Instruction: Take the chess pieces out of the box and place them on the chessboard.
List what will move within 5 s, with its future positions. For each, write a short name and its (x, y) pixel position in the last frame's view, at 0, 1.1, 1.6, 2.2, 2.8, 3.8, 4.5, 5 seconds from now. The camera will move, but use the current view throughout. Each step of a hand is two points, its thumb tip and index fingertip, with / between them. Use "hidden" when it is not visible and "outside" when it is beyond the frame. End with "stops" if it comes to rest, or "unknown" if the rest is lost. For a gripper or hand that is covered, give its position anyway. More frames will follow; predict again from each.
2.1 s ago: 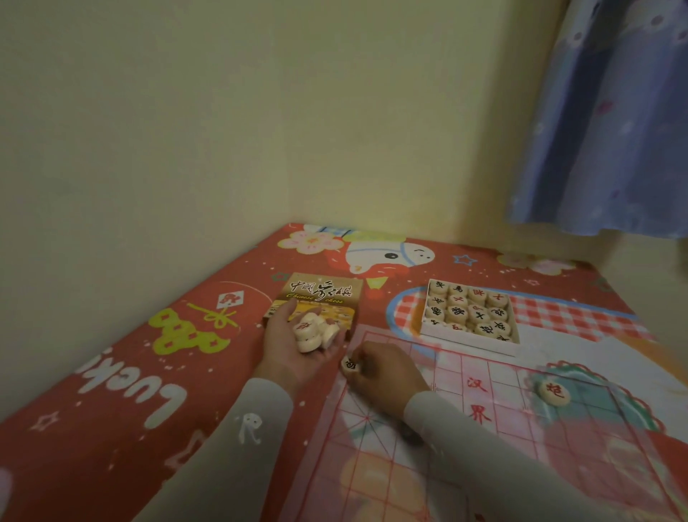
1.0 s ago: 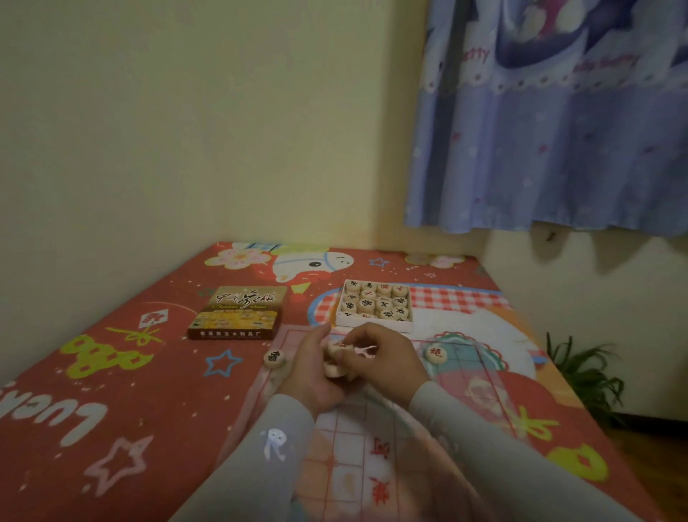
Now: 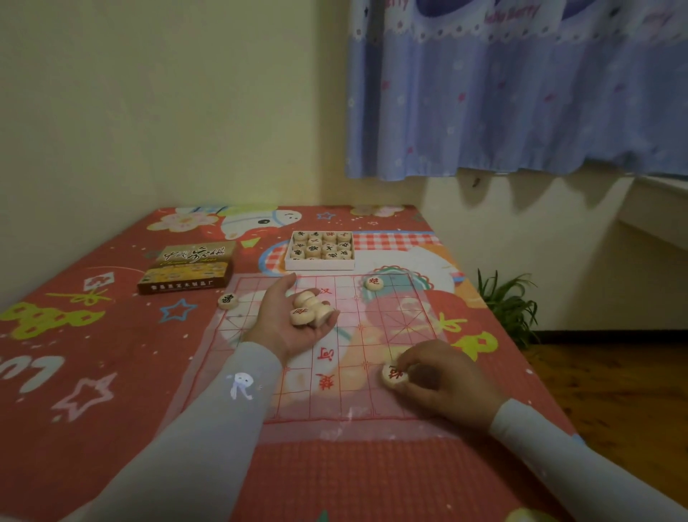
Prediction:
round wooden chess piece with red elephant character: (302, 315) (314, 321) (318, 321) (361, 289) (423, 295) stops
handful of round wooden chess pieces: (311, 309) (321, 315) (323, 313) (332, 312) (336, 300) (337, 293) (314, 296) (285, 294)
left hand: (303, 273)/(325, 290) (315, 279)/(335, 297) (313, 279)/(336, 297) (321, 277)/(343, 294) (326, 267)/(346, 283) (334, 270)/(349, 277) (317, 274)/(323, 280) (288, 283)/(289, 282)
right hand: (396, 388)/(397, 373) (396, 395)/(400, 381) (335, 325)/(333, 310) (364, 293)/(362, 288) (420, 291)/(423, 289) (342, 303)/(350, 296) (351, 300)/(353, 286) (340, 294)/(343, 287)

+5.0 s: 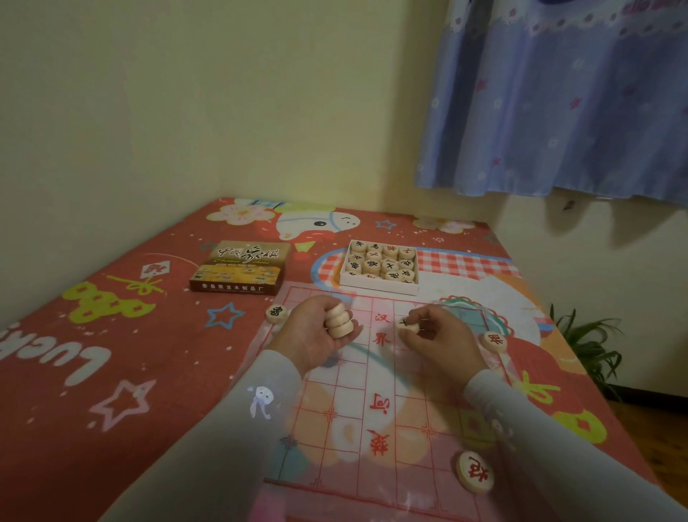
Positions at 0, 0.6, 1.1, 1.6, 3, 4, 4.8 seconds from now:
round wooden chess piece with black soldier character: (407, 325) (353, 297) (349, 294) hidden (350, 294) stops
round wooden chess piece with red chariot character: hidden hidden (290, 300) (315, 307) (480, 306) stops
round wooden chess piece with red horse character: hidden hidden hidden hidden (376, 313) (413, 312) (494, 321)
handful of round wooden chess pieces: (339, 321) (285, 309) (292, 318) (315, 334) (377, 324) hidden hidden
left hand: (342, 307)/(344, 308) (290, 292)/(287, 295) (305, 310)/(305, 298) (329, 331)/(338, 304) (392, 329)/(386, 296) (391, 337)/(390, 285) (396, 332)/(389, 294)
right hand: (402, 330)/(406, 323) (347, 295)/(350, 295) (349, 289)/(351, 290) (310, 308)/(321, 305) (476, 303)/(479, 306) (405, 312)/(416, 303) (495, 314)/(502, 311)

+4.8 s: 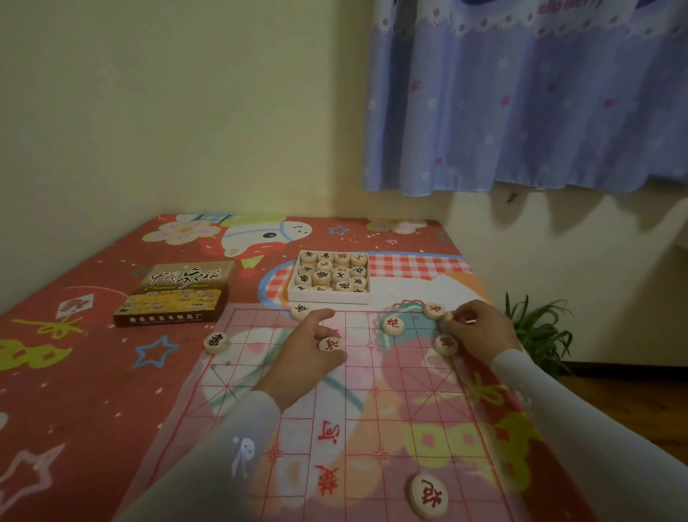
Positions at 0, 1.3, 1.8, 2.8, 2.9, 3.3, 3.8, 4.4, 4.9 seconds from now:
round wooden chess piece with red chariot character: (434, 310) (422, 299) (412, 294) hidden hidden hidden hidden hidden hidden
round wooden chess piece with red soldier character: (331, 346) (361, 315) (370, 310) stops
round wooden chess piece with black advisor character: hidden hidden hidden hidden hidden hidden (343, 247) (352, 244) (358, 254)
left hand: (346, 350)/(337, 310) (372, 314)/(365, 308) (374, 308)/(371, 304) (322, 260)/(319, 255) (325, 252)/(322, 247) (330, 263)/(326, 254) (315, 251)/(312, 240) (312, 255)/(312, 241) (330, 252)/(325, 237)
right hand: (448, 317)/(454, 313) (408, 292)/(409, 296) (398, 289)/(398, 291) (343, 253)/(350, 251) (354, 244)/(357, 243) (353, 254)/(356, 250) (336, 249)/(341, 243) (345, 253)/(349, 239) (353, 266)/(356, 251)

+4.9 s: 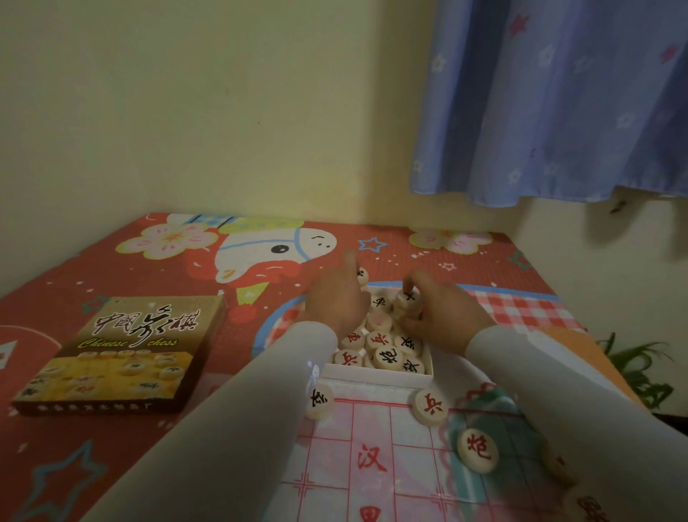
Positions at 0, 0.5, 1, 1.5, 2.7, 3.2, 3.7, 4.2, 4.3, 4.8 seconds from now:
round wooden chess piece with black advisor character: (409, 298) (404, 302) (405, 256) (372, 315) (270, 410) (430, 416) (390, 502) outside outside outside
handful of round wooden chess pieces: (360, 278) (363, 279) (345, 284) (343, 359) (275, 473) (300, 484) (149, 492) outside outside outside
small stack of round wooden chess pieces: (406, 305) (402, 309) (393, 265) (363, 335) hidden hidden hidden hidden hidden hidden
left hand: (364, 290)/(357, 268) (367, 296)/(358, 271) (346, 266)/(345, 269) (343, 323)/(347, 335) (280, 409)/(318, 415) (296, 415)/(269, 467) (151, 429)/outside outside outside outside
right hand: (399, 317)/(405, 293) (394, 316)/(403, 293) (379, 285)/(401, 251) (361, 365)/(369, 303) (261, 441)/(265, 386) (414, 449)/(418, 393) outside/(380, 473) outside outside outside

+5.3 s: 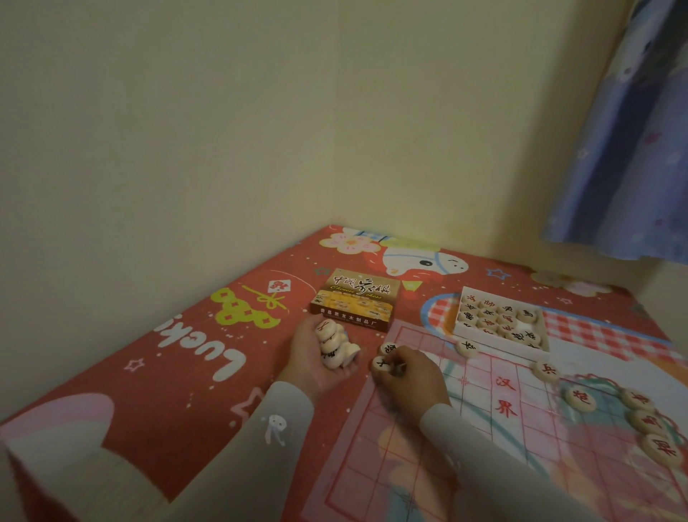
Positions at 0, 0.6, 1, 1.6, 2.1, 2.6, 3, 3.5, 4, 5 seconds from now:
round wooden chess piece with red advisor character: hidden hidden (367, 334) (403, 348) (446, 350) (662, 430) outside (686, 485) stops
round wooden chess piece: hidden hidden hidden hidden hidden hidden hidden hidden (517, 407) outside
round wooden chess piece with black cannon character: hidden hidden hidden (393, 382) (381, 371) (466, 392) (509, 410) (509, 417) (511, 421) (514, 427)
handful of round wooden chess pieces: (335, 344) (337, 344) (371, 353) (397, 376) (390, 363) (475, 383) (519, 401) (519, 409) (507, 423) (524, 421)
left hand: (329, 319)/(326, 336) (332, 318)/(327, 333) (368, 323)/(362, 341) (407, 330)/(428, 349) (392, 325)/(407, 347) (487, 350)/(501, 372) (533, 366)/(546, 390) (529, 368)/(543, 397) (529, 371)/(560, 399) (528, 375)/(548, 408)
right hand: (376, 361)/(384, 361) (399, 345)/(396, 350) (396, 336)/(395, 336) (404, 354)/(410, 340) (440, 354)/(445, 337) (651, 427)/(665, 430) (684, 482)/outside (674, 451)/(670, 451) (512, 405)/(514, 394) outside

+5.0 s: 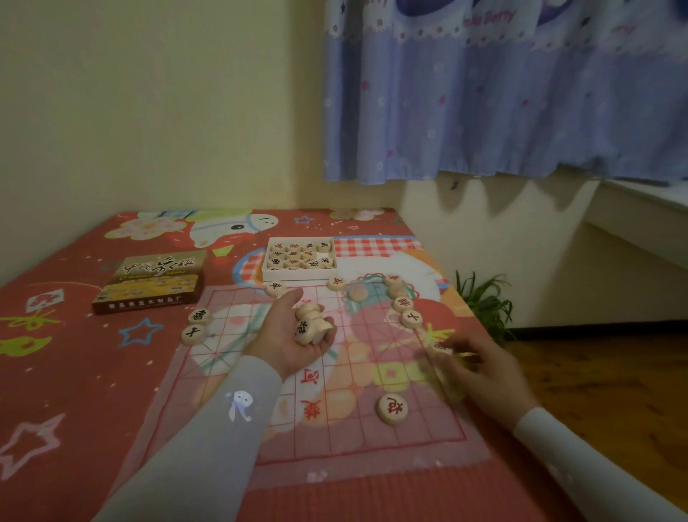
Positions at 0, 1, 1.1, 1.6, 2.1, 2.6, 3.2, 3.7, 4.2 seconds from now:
round wooden chess piece with black cannon character: (305, 332) (326, 338) (325, 339) (316, 322) (272, 300) (250, 299) stops
round wooden chess piece with black character: hidden hidden hidden hidden (192, 306) (162, 315) (215, 311) (275, 308) (297, 294)
handful of round wooden chess pieces: (313, 324) (333, 331) (336, 334) (302, 332) (202, 320) (171, 328) (219, 326) (265, 335) (255, 332)
left hand: (308, 288)/(326, 307) (327, 299)/(346, 316) (326, 299)/(346, 318) (296, 297)/(316, 311) (187, 289)/(204, 299) (155, 295)/(174, 309) (222, 305)/(224, 308) (273, 291)/(264, 312) (265, 317)/(262, 304)
right hand: (438, 356)/(441, 349) (349, 344)/(350, 327) (327, 346)/(324, 325) (313, 329)/(312, 320) (268, 301)/(270, 298) (248, 295)/(251, 296) (244, 297)/(245, 298) (273, 315)/(272, 292) (293, 300)/(294, 281)

